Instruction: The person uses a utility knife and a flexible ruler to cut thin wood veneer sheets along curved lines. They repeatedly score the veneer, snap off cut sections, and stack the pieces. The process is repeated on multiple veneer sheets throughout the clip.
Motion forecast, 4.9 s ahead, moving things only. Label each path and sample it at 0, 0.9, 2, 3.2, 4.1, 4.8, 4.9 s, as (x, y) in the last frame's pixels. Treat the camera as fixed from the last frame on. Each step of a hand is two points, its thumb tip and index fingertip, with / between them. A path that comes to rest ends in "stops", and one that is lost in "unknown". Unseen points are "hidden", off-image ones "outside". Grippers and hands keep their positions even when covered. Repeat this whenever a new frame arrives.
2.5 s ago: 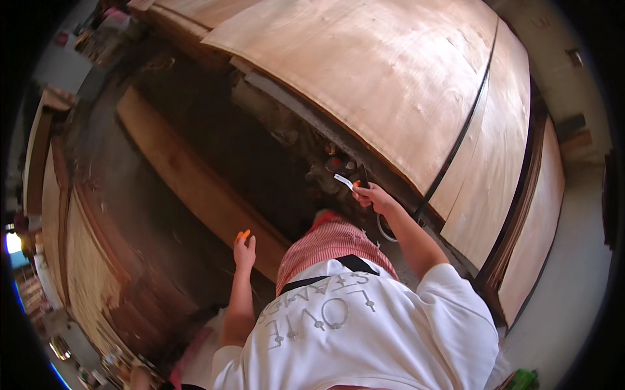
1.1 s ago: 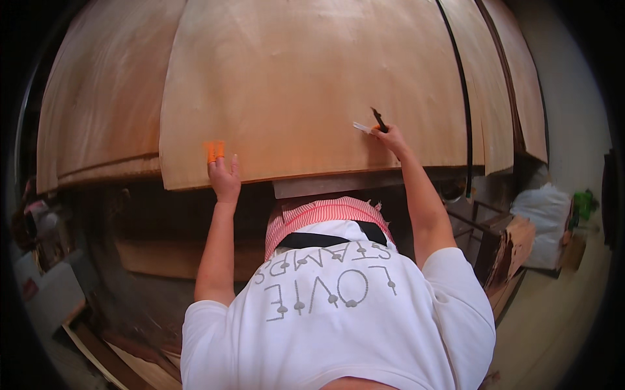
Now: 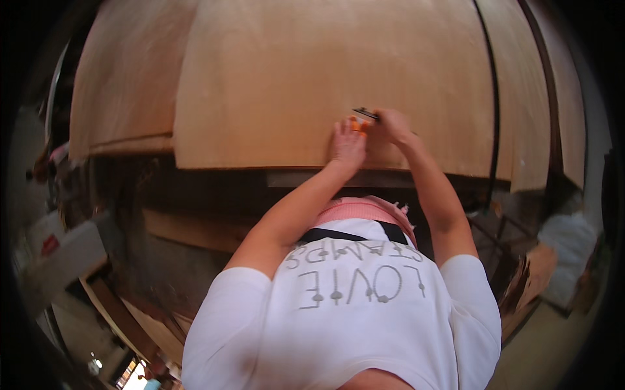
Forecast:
black utility knife: (367, 114) (386, 137) (300, 112) (290, 190) (432, 244) (488, 240) (491, 237)
large wood veneer sheet: (332, 73) (321, 71) (340, 21) (327, 32) (383, 30) stops
left hand: (364, 154)/(360, 129) (209, 155)/(203, 156) (141, 63)/(148, 56) (137, 164)/(154, 166) (420, 252)/(432, 229) (486, 201)/(495, 177) (485, 200)/(494, 176)
right hand: (374, 122)/(377, 121) (381, 149)/(376, 146) (297, 122)/(303, 120) (299, 185)/(287, 176) (430, 248)/(428, 241) (485, 240)/(484, 234) (488, 237)/(487, 231)

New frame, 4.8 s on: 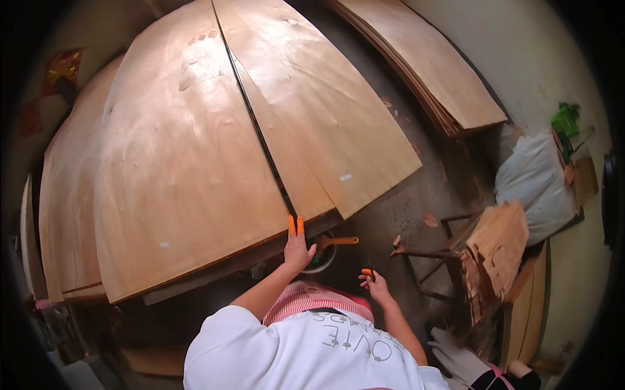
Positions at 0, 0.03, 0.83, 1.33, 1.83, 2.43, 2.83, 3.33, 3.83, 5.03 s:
black utility knife: (372, 273) (374, 267) (381, 212) (367, 216) (435, 152) (433, 167) (412, 170) (419, 163) (421, 160) (502, 129)
long black flexible rod: (254, 122) (254, 122) (326, 140) (348, 143) (400, 198) (391, 200) (402, 197) (426, 189) (431, 188) (494, 146)
large wood veneer sheet: (312, 102) (312, 102) (312, 102) (335, 132) (344, 104) (331, 80) (335, 82) (335, 68) (329, 61) (414, 63)
left hand: (315, 245)/(300, 218) (314, 244)/(300, 218) (393, 219)/(393, 221) (409, 212)/(404, 213) (414, 199)/(411, 205) (403, 192)/(405, 199) (415, 188)/(412, 194) (426, 185)/(421, 184) (395, 180)/(394, 184) (440, 137)/(439, 142)
right hand: (367, 276)/(364, 271) (369, 271)/(365, 266) (392, 209)/(378, 204) (361, 215)/(349, 212) (428, 145)/(424, 141) (427, 162)/(422, 159) (412, 174)/(409, 169) (419, 168)/(417, 164) (418, 166)/(420, 167) (497, 117)/(502, 120)

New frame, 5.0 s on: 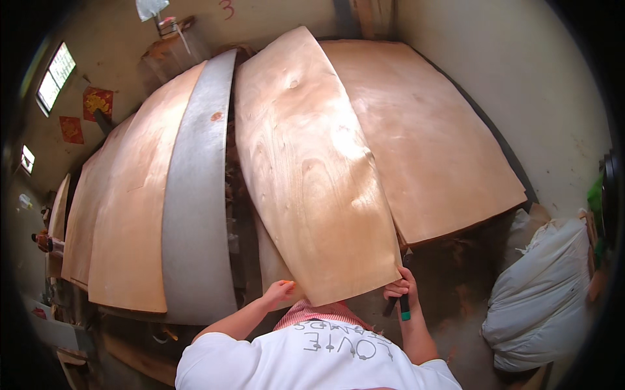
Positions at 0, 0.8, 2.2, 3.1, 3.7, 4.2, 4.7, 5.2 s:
black utility knife: (394, 295) hidden hidden hidden (520, 204) (517, 205) (516, 206) (512, 210)
long black flexible rod: (404, 304) (510, 241) hidden hidden (522, 216) (520, 218) (519, 218) (515, 222)
large wood veneer sheet: (308, 161) (412, 136) (452, 132) (441, 150) (435, 170) (431, 172) (452, 187) (455, 195)
left hand: (290, 282)/(293, 286) (380, 241)/(386, 249) (456, 214)/(459, 217) (452, 234)/(452, 236) (438, 245)/(440, 247) (436, 248)/(438, 250) (447, 243)/(447, 248) (449, 241)/(446, 242)
right hand: (397, 267)/(401, 278) (504, 217)/(505, 222) (530, 190)/(531, 192) (518, 200)/(519, 202) (516, 207)/(516, 208) (513, 208)/(514, 210) (512, 208)/(513, 210) (508, 211)/(509, 213)

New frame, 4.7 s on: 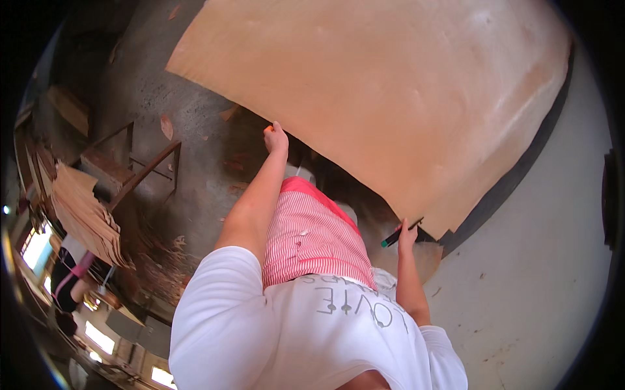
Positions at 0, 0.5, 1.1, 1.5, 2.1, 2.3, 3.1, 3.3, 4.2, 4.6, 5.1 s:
black utility knife: (413, 225) (404, 218) (395, 232) (392, 246) (387, 267) (378, 255) hidden hidden outside hidden hidden
long black flexible rod: (393, 238) (404, 236) (433, 244) (442, 280) (528, 189) (536, 176) (520, 167) (513, 144) hidden hidden hidden
large wood veneer sheet: (391, 83) (373, 92) (412, 67) (422, 67) hidden hidden hidden hidden hidden hidden hidden
left hand: (275, 121)/(274, 128) (287, 123)/(286, 120) (286, 123)/(287, 120) (287, 122)/(286, 118) (297, 152)/(288, 145) (301, 154)/(293, 147) (193, 160)/(191, 157) (181, 152)/(182, 149) (105, 121)/(109, 123) (79, 94)/(83, 96) unknown
right hand: (407, 218)/(406, 220) (399, 211)/(398, 214) (393, 227)/(392, 230) (391, 275)/(388, 278) (383, 259)/(379, 264) (371, 247)/(366, 252) (336, 219)/(334, 221) (325, 216)/(326, 218) (137, 6)/(140, 12) unknown

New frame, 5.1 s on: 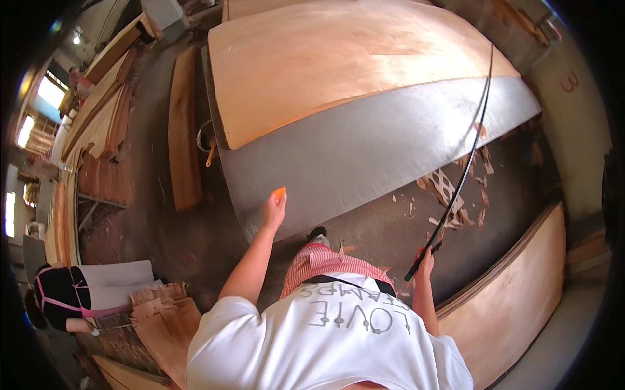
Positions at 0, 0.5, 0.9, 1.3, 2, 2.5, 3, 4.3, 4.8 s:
black utility knife: (434, 250) (434, 228) (429, 220) (425, 212) (418, 203) (380, 211) (438, 227) (507, 185) (517, 164)
long black flexible rod: (471, 161) (461, 130) (456, 120) (455, 112) (456, 119) (406, 113) (424, 76) stops
large wood veneer sheet: (352, 63) (352, 63) (334, 66) (334, 66) (346, 97) (343, 93) (343, 93) (343, 93) (460, 81)
left hand: (285, 195)/(283, 192) (255, 153)/(240, 141) (229, 123)/(221, 130) (224, 126)/(229, 127) (286, 219)/(273, 231) (326, 179)/(324, 185) (377, 159)/(372, 151) (486, 137)/(482, 122) (482, 159)/(476, 139)
right hand: (430, 246)/(421, 250) (434, 222)/(420, 225) (427, 217)/(414, 221) (422, 208)/(411, 212) (413, 199)/(402, 201) (378, 214)/(372, 210) (434, 228)/(432, 227) (507, 184)/(505, 187) (517, 163)/(515, 166)

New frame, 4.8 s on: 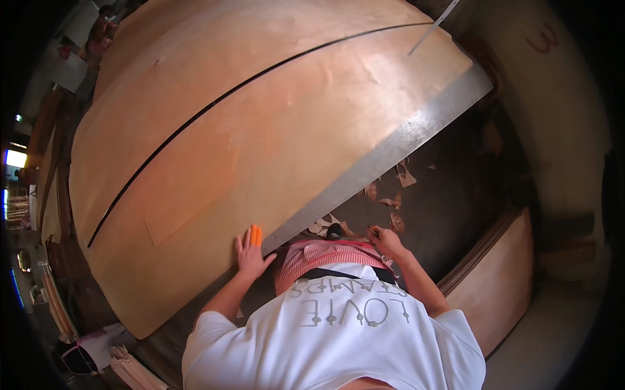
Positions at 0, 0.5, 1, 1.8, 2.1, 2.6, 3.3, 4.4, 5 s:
black utility knife: (374, 232) (346, 208) (330, 168) (332, 162) (328, 160) (330, 161) (345, 166) (305, 171) (230, 205)
large wood veneer sheet: (244, 122) (272, 118) (265, 125) (257, 153) (240, 162) stops
veneer offcut with leaf-shaped holes: (205, 171) (205, 171) (205, 171) (208, 215) (251, 183) (254, 182) (272, 184) (238, 242) (232, 230)
left hand: (274, 255)/(257, 230) (230, 260)/(209, 257) (222, 265)/(201, 260) (217, 260)/(201, 249) (269, 235)/(256, 223) (193, 231)/(174, 228) (221, 233)/(216, 230) (198, 220)/(193, 220) (204, 211)/(192, 203)
right hand: (370, 235)/(371, 234) (349, 213)/(345, 209) (328, 164)/(321, 150) (337, 160)/(329, 144) (335, 160)/(326, 144) (335, 161)/(327, 145) (341, 167)/(338, 156) (293, 178)/(295, 175) (240, 210)/(230, 196)

